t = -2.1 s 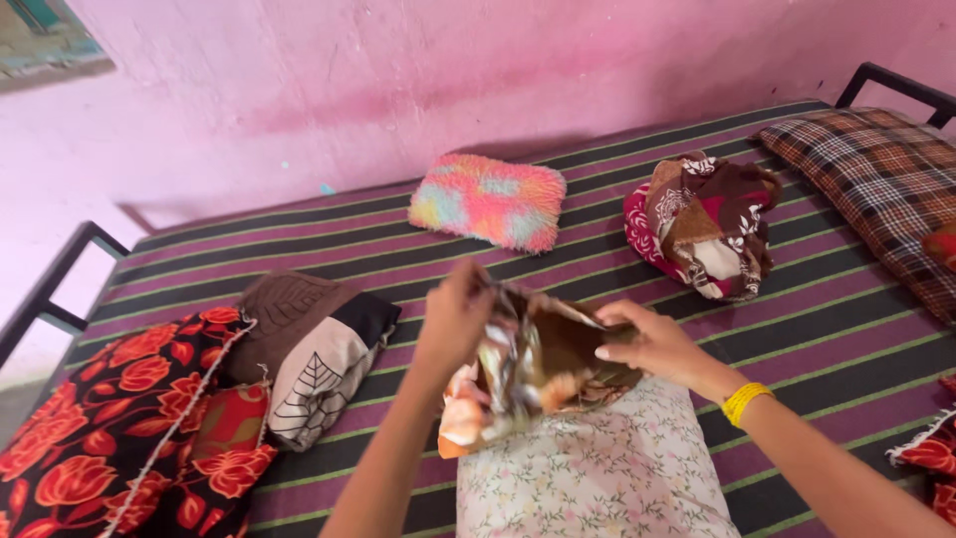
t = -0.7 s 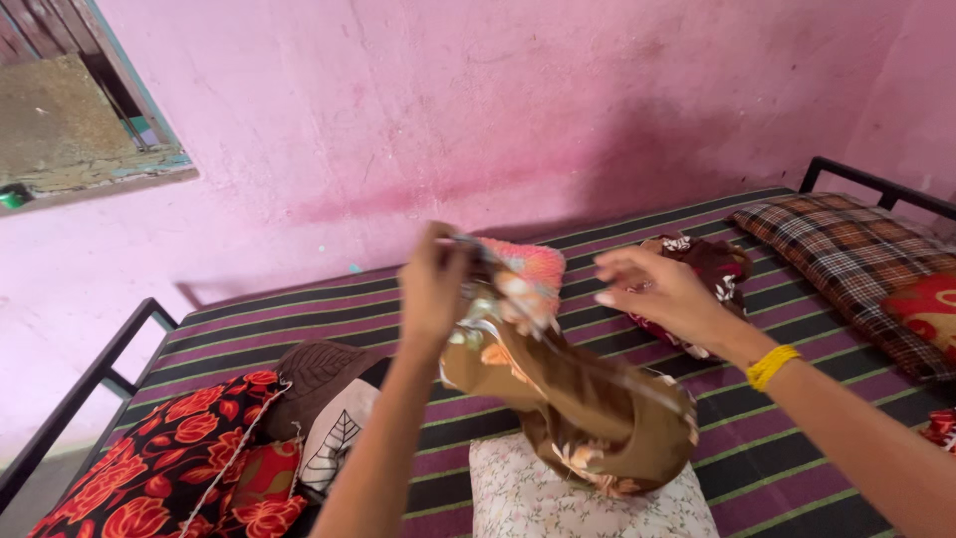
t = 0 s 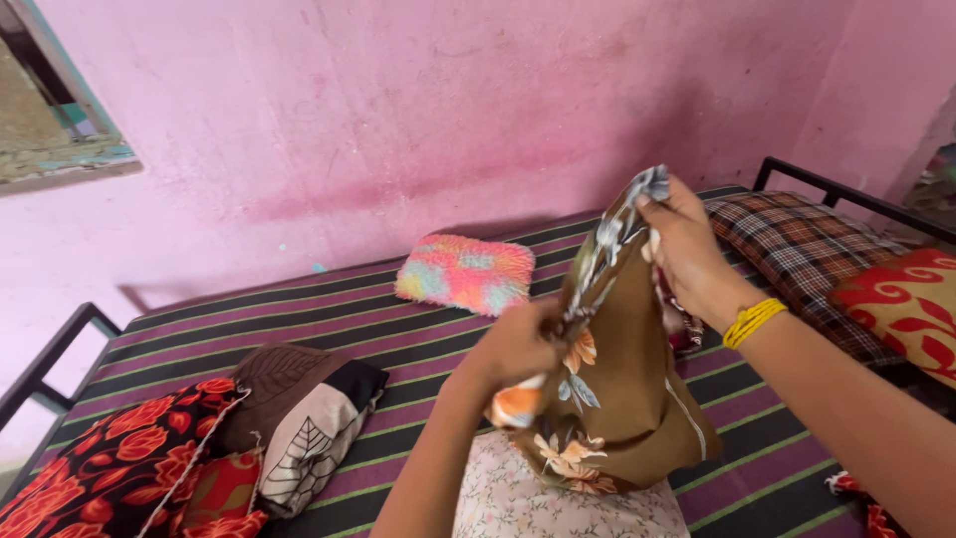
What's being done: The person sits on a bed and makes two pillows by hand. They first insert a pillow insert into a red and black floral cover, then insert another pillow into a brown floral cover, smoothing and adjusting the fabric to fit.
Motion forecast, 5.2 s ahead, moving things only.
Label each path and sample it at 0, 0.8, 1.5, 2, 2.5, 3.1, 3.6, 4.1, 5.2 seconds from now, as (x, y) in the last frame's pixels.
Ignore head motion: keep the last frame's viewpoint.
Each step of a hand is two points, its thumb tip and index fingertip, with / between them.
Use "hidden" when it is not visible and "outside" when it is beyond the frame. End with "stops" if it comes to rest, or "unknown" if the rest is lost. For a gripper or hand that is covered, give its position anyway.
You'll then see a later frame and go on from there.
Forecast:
brown floral pillow cover: (615, 374) (629, 361) (584, 373) (596, 366) (548, 408) (546, 398) (555, 392) (537, 380) (544, 406)
left hand: (573, 343)/(564, 325) (453, 304)/(438, 297) (527, 300)/(501, 288) (483, 281)/(468, 278) (506, 248)/(486, 250) (502, 281)/(497, 277) (473, 278)/(472, 266) (390, 235)/(392, 230) (472, 346)/(490, 344)
right hand: (641, 197)/(637, 195) (636, 219)/(632, 216) (594, 253)/(594, 232) (632, 256)/(646, 224) (492, 319)/(519, 255) (511, 303)/(533, 242) (547, 301)/(528, 244) (570, 339)/(595, 307) (613, 387)/(586, 349)

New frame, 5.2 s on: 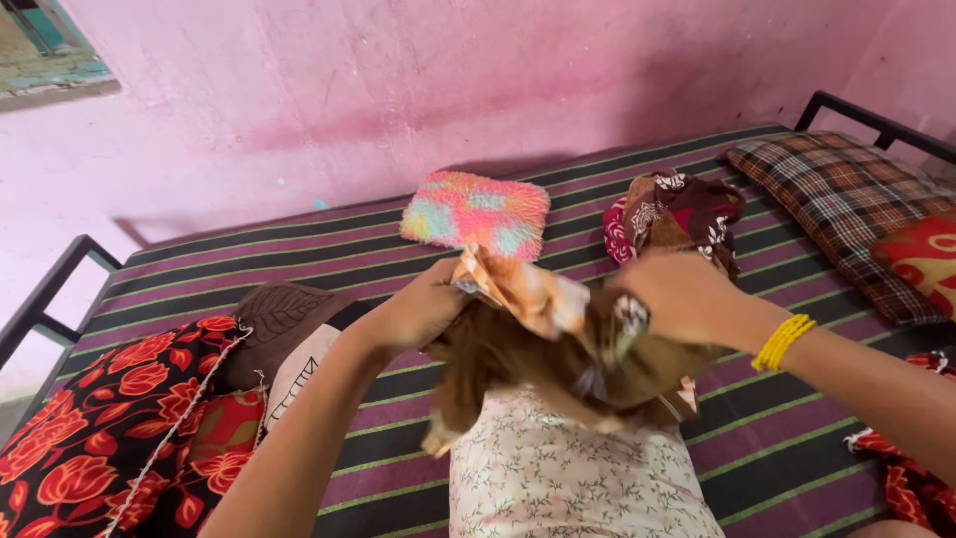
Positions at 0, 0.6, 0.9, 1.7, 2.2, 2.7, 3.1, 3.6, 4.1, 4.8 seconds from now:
brown floral pillow cover: (560, 351) (565, 312) (574, 301) (509, 225) (520, 347) (520, 361) (533, 377) (532, 381) (555, 402) (555, 390)
left hand: (486, 283)/(505, 282) (436, 185)/(432, 172) (490, 294)/(442, 255) (398, 167)/(405, 149) (597, 286)/(581, 283) (525, 444)/(506, 405) (474, 505)/(482, 499) (542, 447)/(527, 422) (587, 499)/(547, 451) (478, 355)/(471, 365)
right hand: (635, 334)/(608, 292) (643, 246)/(646, 203) (661, 301)/(673, 269) (587, 248)/(582, 225) (614, 434)/(600, 435) (618, 398)/(615, 383) (698, 494)/(691, 479) (613, 433)/(600, 413) (689, 433)/(674, 411) (681, 324)/(670, 320)

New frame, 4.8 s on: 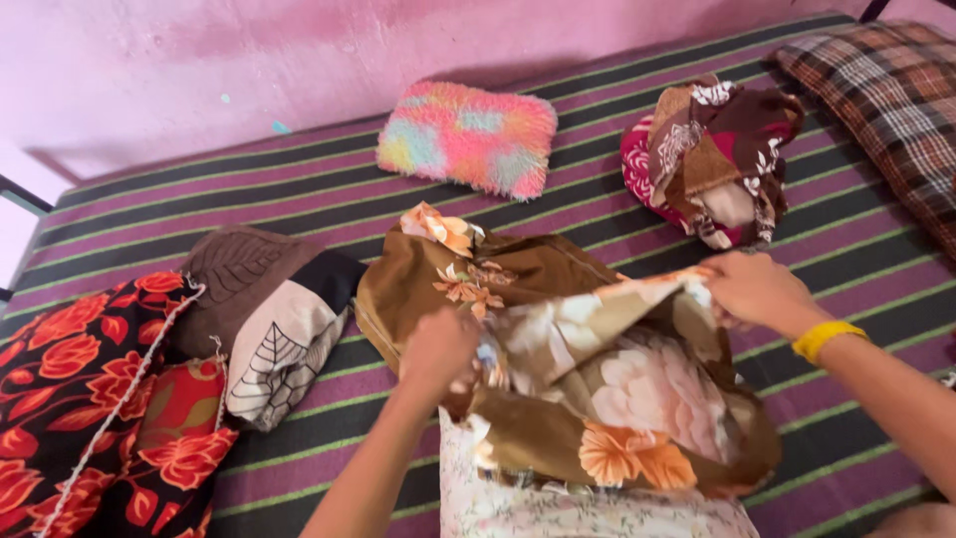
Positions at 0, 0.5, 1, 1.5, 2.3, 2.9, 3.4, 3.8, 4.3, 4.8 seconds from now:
brown floral pillow cover: (560, 359) (536, 44) (525, 223) (533, 233) (538, 239) (530, 237) (539, 228) (524, 234) (522, 233) (536, 241)
left hand: (469, 321)/(461, 331) (381, 3)/outside (438, 333)/(437, 311) (440, 382)/(435, 366) (506, 370)/(499, 352) (529, 329)/(521, 333) (525, 333)/(529, 315) (480, 338)/(489, 321) (435, 329)/(436, 318) (451, 361)/(445, 338)
right hand: (713, 281)/(698, 274) (777, 16)/(759, 10) (674, 291)/(677, 287) (674, 326)/(679, 321) (699, 348)/(708, 349) (619, 334)/(614, 307) (621, 327)/(617, 321) (589, 353)/(602, 340) (603, 345)/(605, 321) (713, 318)/(717, 315)

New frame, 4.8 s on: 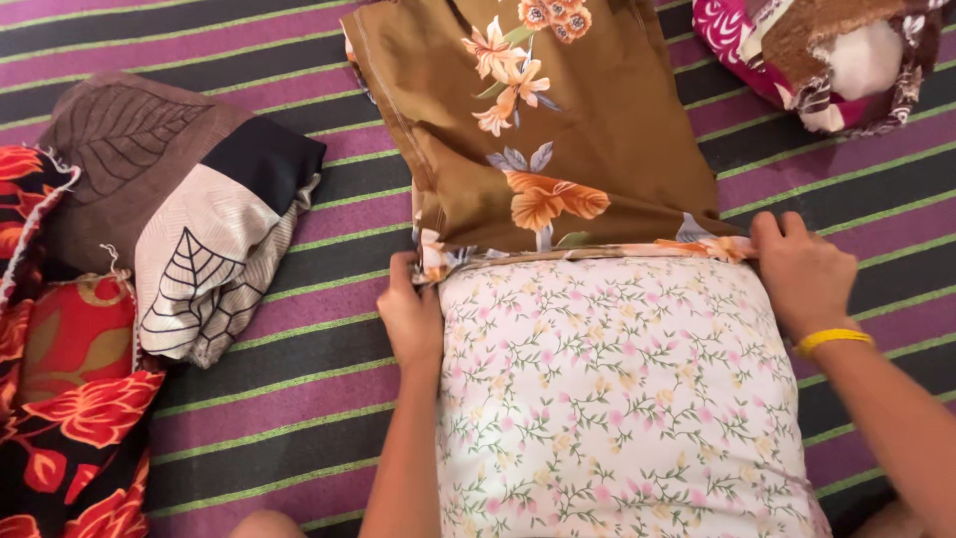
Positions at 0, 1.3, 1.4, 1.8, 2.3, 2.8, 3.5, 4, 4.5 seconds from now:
brown floral pillow cover: (545, 127) (518, 161) (512, 154) (511, 152) (516, 156) (529, 130) (522, 146) (504, 150) (486, 107)
white floral pillow: (620, 403) (607, 473) (601, 473) (604, 467) (627, 433) (611, 417) (605, 412) (591, 389) (594, 336)
left hand: (424, 286)/(417, 257) (436, 321)/(429, 298) (429, 327)/(425, 308) (440, 347)/(430, 339) (497, 432)/(478, 405) (481, 290)/(461, 275) (483, 353)/(488, 352) (637, 275)/(615, 233) (613, 116)/(604, 105)
right hand: (760, 243)/(767, 240) (455, 380)/(475, 294) (465, 384)/(491, 303) (503, 355)/(504, 329) (510, 355)/(501, 307) (651, 314)/(690, 272) (677, 314)/(720, 278) (708, 320)/(698, 293) (704, 200)/(700, 189)

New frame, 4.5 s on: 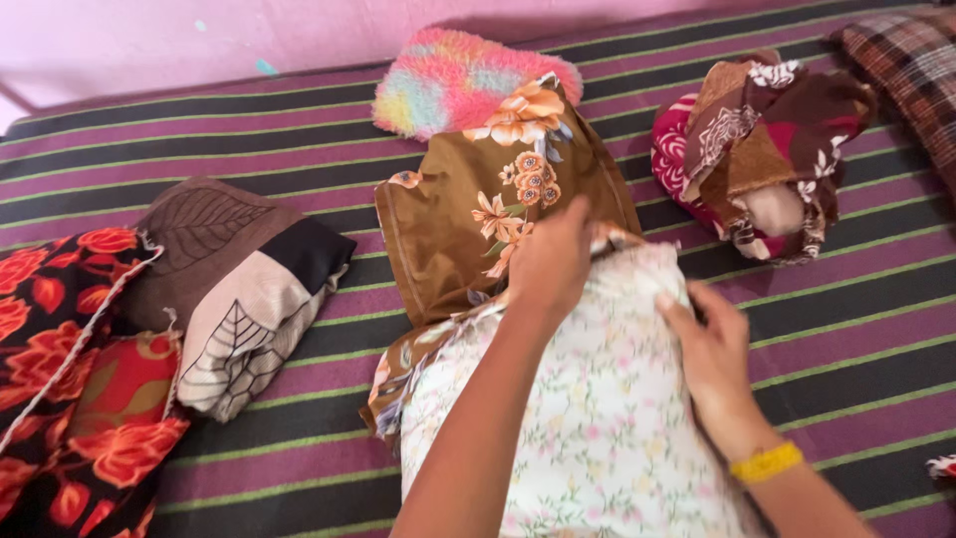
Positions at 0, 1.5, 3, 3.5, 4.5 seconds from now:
brown floral pillow cover: (493, 217) (536, 135) (508, 221) (502, 230) (691, 391)
white floral pillow: (575, 411) (543, 268) (569, 386) (569, 392) outside
left hand: (589, 230)/(583, 222) (609, 174)/(610, 158) (607, 255)/(602, 240) (593, 252)/(590, 242) outside/(874, 535)
right hand: (661, 299)/(660, 290) (625, 209)/(629, 191) (626, 310)/(624, 265) (619, 315)/(617, 270) outside/(883, 535)

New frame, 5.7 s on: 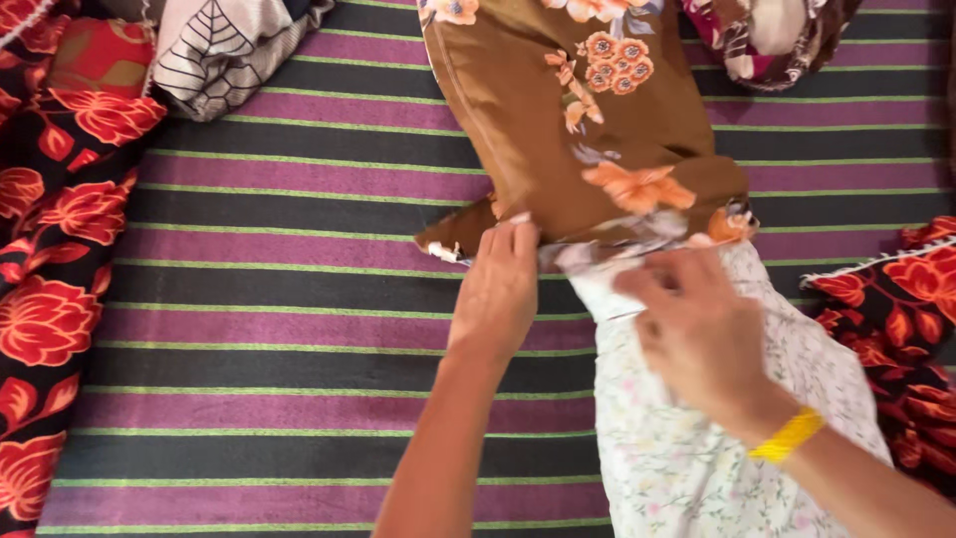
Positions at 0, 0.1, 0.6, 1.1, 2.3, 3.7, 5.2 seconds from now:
brown floral pillow cover: (590, 127) (622, 122) (644, 101) (647, 116) (657, 111) (395, 193) (277, 118)
white floral pillow: (732, 411) (743, 415) (792, 391) (757, 374) (735, 360) (464, 439) (438, 393)
left hand: (522, 259)/(530, 231) (536, 262)/(546, 235) (604, 315)/(592, 297) (544, 248)/(546, 240) (740, 250)/(732, 226) (301, 373)/(287, 363) (279, 246)/(185, 247)
right hand: (648, 313)/(620, 286) (711, 293)/(680, 283) (625, 345)/(611, 287) (618, 332)/(585, 266) (748, 244)/(733, 217) (286, 496)/(273, 431) (451, 213)/(490, 203)

